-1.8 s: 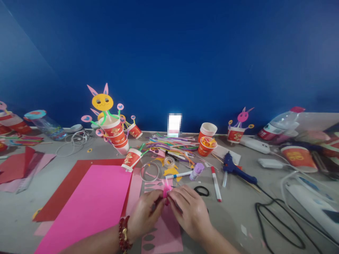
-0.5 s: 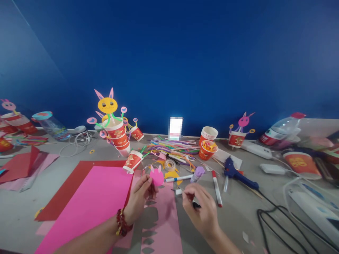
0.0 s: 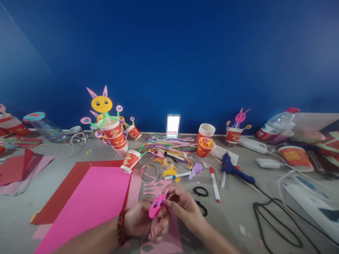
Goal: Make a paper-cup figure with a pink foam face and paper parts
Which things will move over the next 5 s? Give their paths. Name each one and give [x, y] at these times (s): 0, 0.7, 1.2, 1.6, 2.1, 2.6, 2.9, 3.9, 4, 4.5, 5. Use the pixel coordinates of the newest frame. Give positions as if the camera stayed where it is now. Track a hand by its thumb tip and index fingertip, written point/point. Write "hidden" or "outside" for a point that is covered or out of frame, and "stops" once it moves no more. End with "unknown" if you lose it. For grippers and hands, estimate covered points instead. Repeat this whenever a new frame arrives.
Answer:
pink foam face with ears: [157, 206] [170, 190] [180, 187] [167, 222] [167, 213] [167, 210] [168, 210] [176, 200] [175, 202] [171, 204] [169, 205]
red paper cup with green straws: [130, 161] [132, 161] [136, 170] [146, 181] [162, 199] [162, 208] [163, 209] [164, 207] [164, 207] [164, 207] [161, 211]
left hand: [160, 205]/[157, 214] [133, 163]/[128, 157] [139, 176]/[128, 157] unknown
right hand: [168, 200]/[165, 199] [178, 190]/[179, 194] [188, 190]/[187, 192] [179, 218]/[177, 220] [177, 209]/[176, 213] [177, 206]/[177, 211] [178, 207]/[178, 211] [185, 197]/[184, 200] [184, 198]/[183, 200] [181, 201]/[181, 203] [177, 201]/[179, 204]

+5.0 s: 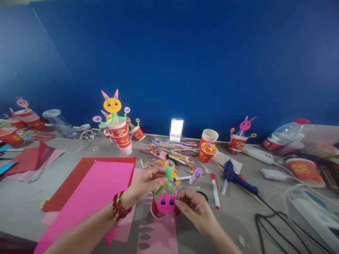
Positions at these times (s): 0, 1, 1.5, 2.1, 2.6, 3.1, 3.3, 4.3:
pink foam face with ears: [167, 204] [170, 164] [170, 165] [169, 166] [169, 167] [167, 166] [166, 165] [163, 170]
red paper cup with green straws: [159, 205] [163, 211] [162, 213] [162, 213] [162, 213] [161, 214] [160, 211] [162, 207]
right hand: [175, 200]/[177, 204] [176, 162]/[181, 167] [177, 163]/[180, 168] [176, 163]/[177, 169] [177, 164]/[179, 169] [177, 166]/[176, 167] [179, 173]/[177, 167] [163, 214]/[177, 173]

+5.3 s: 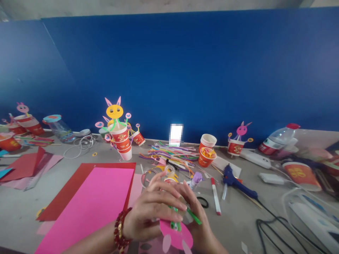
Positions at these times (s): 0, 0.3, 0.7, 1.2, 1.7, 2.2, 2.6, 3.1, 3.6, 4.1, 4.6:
pink foam face with ears: [176, 234] [173, 224] [162, 175] [161, 173] [161, 173] [161, 173] [162, 172] [170, 168] [175, 166] [169, 156] [156, 149]
red paper cup with green straws: [171, 198] [169, 197] [166, 219] [166, 219] [166, 218] [166, 217] [167, 217] [169, 212] [172, 206] [166, 194] [161, 180]
left hand: [174, 227]/[185, 218] [174, 223]/[185, 217] [166, 176]/[168, 171] [165, 172]/[166, 171] [164, 172]/[166, 170] [168, 177]/[170, 176] [169, 178]/[171, 178] [157, 172]/[166, 165] [174, 218]/[179, 178] [164, 194]/[167, 176] [158, 168]/[165, 172]
right hand: [173, 214]/[185, 185] [172, 215]/[182, 185] [167, 226]/[174, 180] [167, 220]/[175, 180] [166, 216]/[176, 180] [166, 215]/[176, 180] [167, 215]/[177, 179] [171, 209]/[180, 175] [177, 206]/[182, 173] [176, 200]/[179, 176] [167, 200]/[162, 201]

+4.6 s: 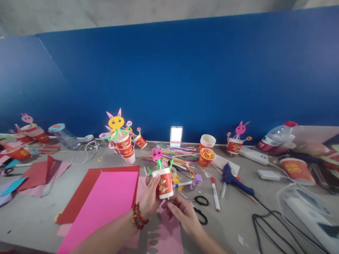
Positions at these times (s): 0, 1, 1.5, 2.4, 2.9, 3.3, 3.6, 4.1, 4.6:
pink foam face with ears: [157, 155] [164, 162] [168, 152] [170, 151] [166, 158] [170, 153] [165, 159] [169, 153] [149, 156]
red paper cup with green straws: [163, 184] [157, 176] [166, 186] [167, 185] [160, 176] [167, 187] [159, 174] [167, 190] [142, 184]
left hand: [160, 173]/[167, 176] [162, 179]/[161, 167] [173, 189]/[173, 180] [173, 187]/[174, 178] [166, 177]/[165, 166] [172, 188]/[173, 176] [163, 173]/[162, 161] [171, 191]/[173, 180] [144, 177]/[145, 171]
right hand: [169, 203]/[165, 204] [167, 208]/[164, 215] [173, 203]/[168, 211] [174, 203]/[168, 211] [171, 205]/[167, 212] [174, 204]/[168, 213] [169, 207]/[166, 216] [173, 204]/[168, 213] [173, 195]/[172, 204]

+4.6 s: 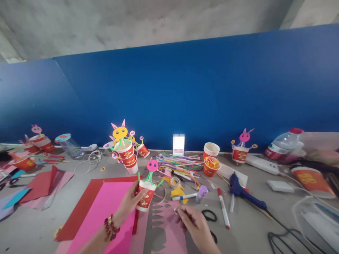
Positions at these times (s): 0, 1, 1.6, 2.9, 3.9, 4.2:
pink foam face with ears: [153, 166] [149, 173] stops
yellow paper scrap with cutouts: [177, 192] [177, 192] [177, 192] [179, 182] [179, 212] [177, 209]
left hand: [148, 188]/[148, 181] [173, 194]/[175, 185] [188, 193]/[185, 186] [176, 176]/[179, 180] [175, 202]/[175, 206] [172, 201]/[172, 203]
right hand: [178, 208]/[177, 219] [199, 229]/[194, 227] [208, 228]/[204, 226] [206, 236]/[202, 226] [182, 220]/[179, 219] [178, 227]/[181, 237]

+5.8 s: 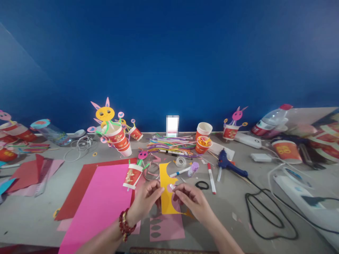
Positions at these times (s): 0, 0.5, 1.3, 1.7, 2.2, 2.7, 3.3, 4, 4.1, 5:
yellow paper scrap with cutouts: [167, 190] [165, 188] [171, 199] [171, 200] [169, 201] [170, 201] [168, 201] stops
small clear tape roll: [181, 162] [181, 162] [181, 162] [181, 162] [179, 161] [191, 153] [180, 195] [176, 194] [175, 193] [175, 187]
left hand: [164, 186]/[160, 196] [161, 186]/[158, 194] [162, 193]/[166, 193] [166, 205]/[167, 198] [158, 211]/[164, 204] [162, 219]/[170, 207] [161, 213]/[168, 207] [160, 210]/[169, 206] [160, 210]/[168, 207] [164, 204]/[163, 186]
right hand: [176, 189]/[173, 194] [177, 188]/[175, 191] [202, 190]/[200, 191] [207, 162]/[202, 161] [185, 166]/[174, 160] [195, 163]/[190, 143] [185, 203]/[176, 185] [183, 204]/[173, 186] [182, 204]/[173, 187] [181, 192]/[180, 176]

